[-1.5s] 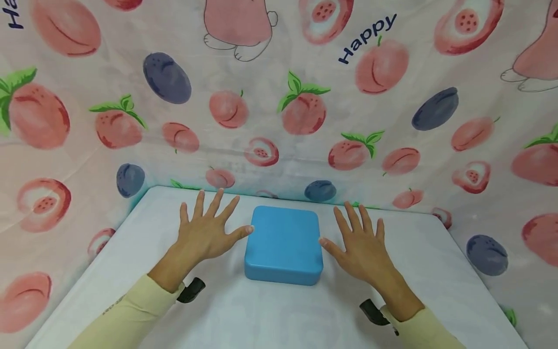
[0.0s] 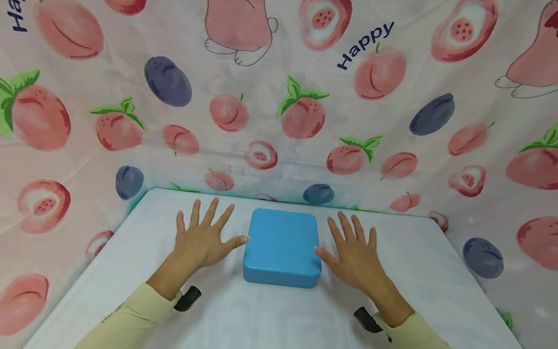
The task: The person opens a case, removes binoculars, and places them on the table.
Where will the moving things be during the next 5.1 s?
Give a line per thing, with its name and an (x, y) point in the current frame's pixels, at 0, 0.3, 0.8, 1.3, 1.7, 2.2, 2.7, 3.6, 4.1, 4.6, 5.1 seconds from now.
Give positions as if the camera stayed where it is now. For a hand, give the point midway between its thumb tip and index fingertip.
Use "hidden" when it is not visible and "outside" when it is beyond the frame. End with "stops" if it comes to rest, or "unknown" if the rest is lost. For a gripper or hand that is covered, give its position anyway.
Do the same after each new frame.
right hand: (325, 233) (324, 234) (324, 235) (325, 235) (326, 233) (317, 238) (315, 242) (318, 239) (318, 237) (316, 239) (315, 244)

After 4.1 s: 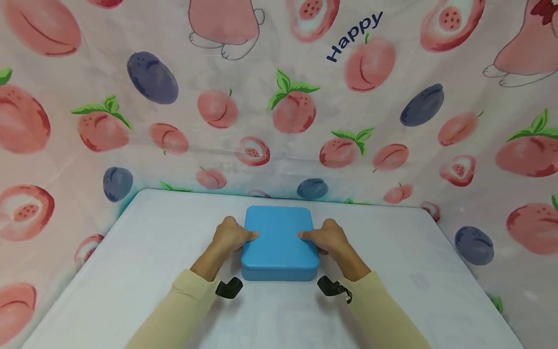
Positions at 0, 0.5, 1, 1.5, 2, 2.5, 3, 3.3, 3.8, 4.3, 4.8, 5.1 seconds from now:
blue square case lid: (280, 238) (279, 238) (281, 240) (280, 238) (280, 238) (281, 237) (280, 237) (281, 236) (280, 237) (277, 228) (267, 225) (259, 223)
left hand: (248, 230) (248, 232) (250, 233) (250, 232) (249, 233) (250, 232) (251, 230) (254, 230) (252, 230) (246, 221) (236, 218) (226, 217)
right hand: (313, 233) (310, 234) (310, 240) (309, 236) (306, 238) (305, 237) (304, 237) (307, 237) (310, 240) (311, 229) (305, 227) (298, 226)

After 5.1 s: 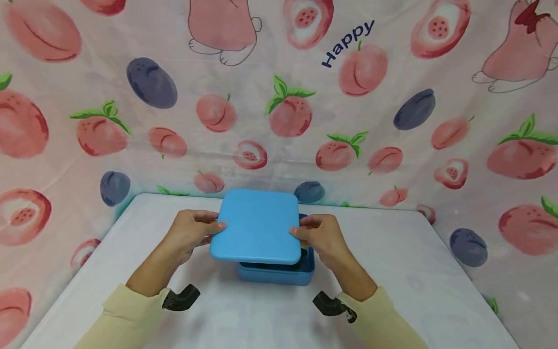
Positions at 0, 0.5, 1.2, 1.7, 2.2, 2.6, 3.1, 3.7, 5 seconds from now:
blue square case lid: (257, 225) (242, 222) (219, 226) (203, 229) (194, 233) (189, 235) (183, 237) (177, 241) (166, 252)
left hand: (225, 219) (210, 218) (186, 223) (171, 228) (162, 231) (156, 234) (149, 237) (143, 240) (135, 249)
right hand: (296, 227) (282, 224) (260, 228) (245, 232) (236, 235) (232, 237) (225, 239) (219, 243) (208, 252)

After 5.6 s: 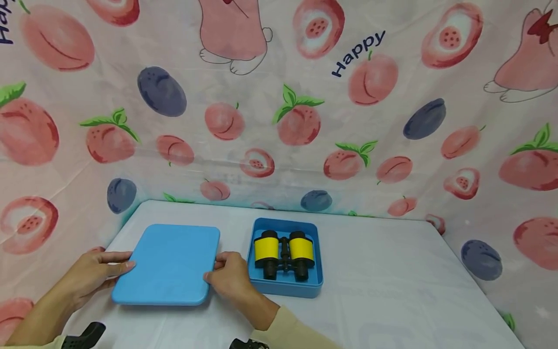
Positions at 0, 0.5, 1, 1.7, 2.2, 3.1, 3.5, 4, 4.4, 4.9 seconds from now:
left hand: (139, 260) (139, 263) (137, 265) (137, 267) (161, 252) (237, 242) (250, 247) (251, 252) (251, 256) (251, 257)
right hand: (210, 266) (208, 271) (206, 274) (208, 273) (221, 261) (276, 242) (284, 242) (286, 244) (284, 250) (281, 254)

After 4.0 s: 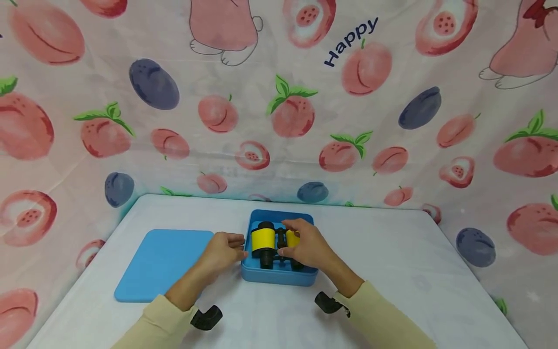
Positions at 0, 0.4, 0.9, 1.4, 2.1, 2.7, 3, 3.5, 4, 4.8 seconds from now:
yellow and black binoculars: (281, 243) (280, 244) (280, 243) (280, 242) (281, 242) (281, 241) (281, 238) (282, 235) (285, 231) (302, 230)
right hand: (281, 236) (280, 242) (277, 246) (276, 244) (276, 244) (277, 243) (278, 241) (278, 237) (282, 233) (299, 231)

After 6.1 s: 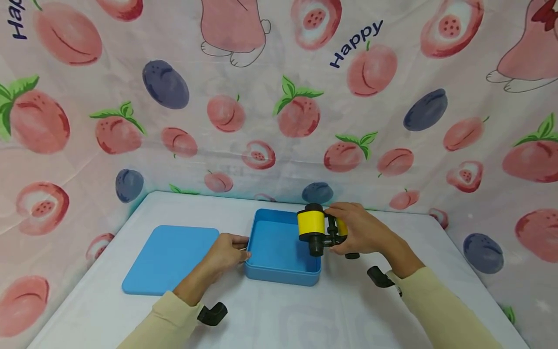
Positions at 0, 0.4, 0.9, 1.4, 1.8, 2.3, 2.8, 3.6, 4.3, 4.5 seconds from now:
yellow and black binoculars: (331, 229) (338, 230) (344, 232) (350, 234) (353, 237) (357, 242) (362, 245) (371, 249) (373, 241) (374, 239)
right hand: (328, 230) (334, 232) (340, 234) (346, 236) (349, 238) (352, 243) (358, 245) (367, 249) (371, 243) (371, 241)

